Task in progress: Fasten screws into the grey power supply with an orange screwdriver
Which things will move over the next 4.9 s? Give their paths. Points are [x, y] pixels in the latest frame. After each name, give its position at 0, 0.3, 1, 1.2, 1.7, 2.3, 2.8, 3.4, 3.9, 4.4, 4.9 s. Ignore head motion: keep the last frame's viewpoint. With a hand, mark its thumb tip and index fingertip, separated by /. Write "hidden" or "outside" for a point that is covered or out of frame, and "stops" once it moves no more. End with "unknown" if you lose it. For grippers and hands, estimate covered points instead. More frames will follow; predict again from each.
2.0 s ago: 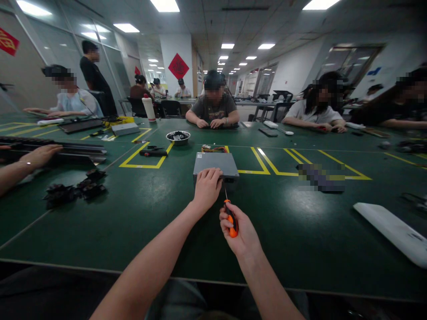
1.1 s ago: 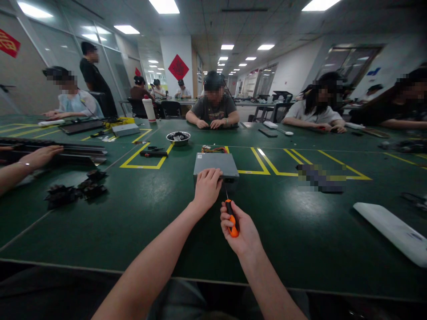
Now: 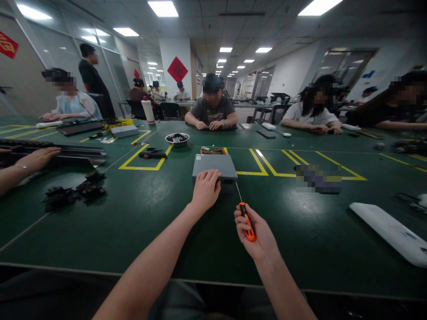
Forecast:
left hand: [218, 182]/[222, 176] [217, 183]/[222, 176] [216, 183]/[223, 176] [215, 184]/[222, 176] [216, 187]/[224, 175] [217, 194]/[230, 186] [217, 195]/[229, 188] [217, 195]/[229, 187] [219, 192]/[234, 184] stops

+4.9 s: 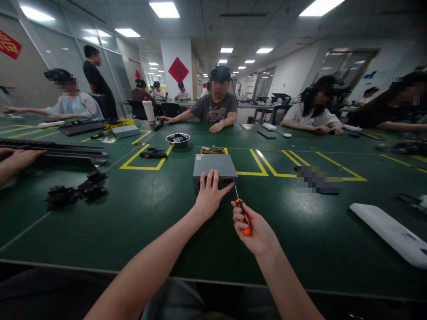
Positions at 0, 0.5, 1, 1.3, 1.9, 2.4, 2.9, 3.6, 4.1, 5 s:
orange and black screwdriver: [242, 213] [243, 213] [244, 214] [245, 213] [246, 212] [252, 217] [234, 215] stops
left hand: [221, 192]/[233, 182] [221, 191]/[234, 182] [222, 192]/[234, 182] [222, 193]/[234, 182] [222, 193]/[234, 182] [222, 192]/[234, 182] [214, 186]/[221, 175] stops
right hand: [242, 205]/[236, 202] [243, 205]/[237, 203] [243, 204]/[237, 202] [243, 203]/[240, 202] [245, 202]/[239, 201] [251, 208]/[247, 205] [232, 204]/[227, 204] stops

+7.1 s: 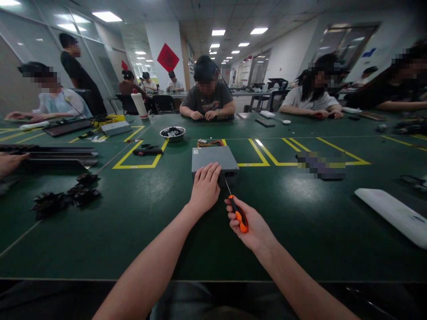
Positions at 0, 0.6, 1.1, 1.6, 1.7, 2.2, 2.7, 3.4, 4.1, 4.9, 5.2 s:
left hand: [216, 183]/[222, 168] [212, 172]/[219, 163] [211, 167]/[210, 175] [211, 167]/[214, 175] [215, 170]/[215, 175] [210, 166]/[212, 179] [219, 172]/[217, 178] [219, 178]/[226, 170] [217, 179]/[224, 169] stops
right hand: [233, 199]/[228, 200] [234, 198]/[228, 202] [233, 201]/[233, 202] [233, 200]/[229, 202] [231, 202]/[232, 202] [231, 203]/[231, 202] [232, 201]/[232, 201] [233, 199]/[230, 202] [230, 197]/[225, 199] stops

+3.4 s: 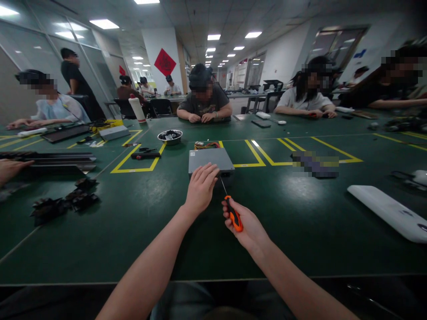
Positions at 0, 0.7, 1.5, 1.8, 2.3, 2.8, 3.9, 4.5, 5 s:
right hand: [229, 199]/[226, 202] [226, 197]/[220, 199] [221, 197]/[222, 201] [223, 196]/[218, 202] [224, 197]/[223, 201] [224, 199]/[225, 201] [227, 195]/[221, 200] stops

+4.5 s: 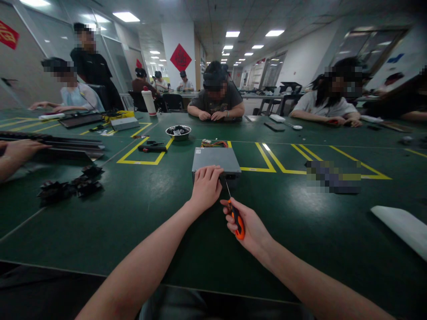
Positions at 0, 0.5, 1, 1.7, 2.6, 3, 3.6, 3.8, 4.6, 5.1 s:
orange and black screwdriver: [235, 215] [234, 215] [236, 208] [233, 207] [240, 194] [235, 197] [237, 197] [235, 201] stops
right hand: [229, 201]/[226, 204] [232, 199]/[226, 206] [232, 218]/[240, 197] [234, 217]/[222, 210] [235, 201]/[237, 194] [236, 208]/[226, 198] [235, 207]/[229, 196] [233, 211]/[229, 207] [238, 218]/[231, 213] [236, 218]/[230, 216]

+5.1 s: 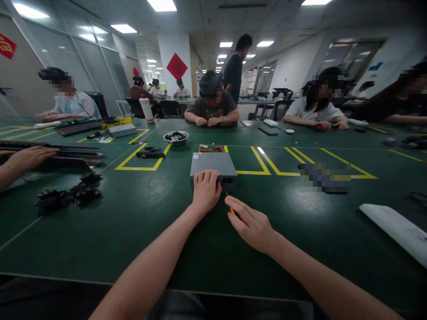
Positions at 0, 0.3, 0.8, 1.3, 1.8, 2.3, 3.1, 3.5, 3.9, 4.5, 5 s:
orange and black screwdriver: [231, 205] [242, 201] [243, 201] [241, 202] [233, 206] [258, 207] [251, 206] [249, 205] stops
right hand: [233, 219]/[228, 218] [239, 206]/[238, 203] [241, 208]/[241, 203] [239, 208]/[238, 204] [234, 219]/[228, 219] [255, 214]/[253, 211] [249, 211]/[246, 204] [247, 214]/[244, 203] [248, 219]/[240, 205] [248, 215]/[238, 209] [246, 215]/[239, 211]

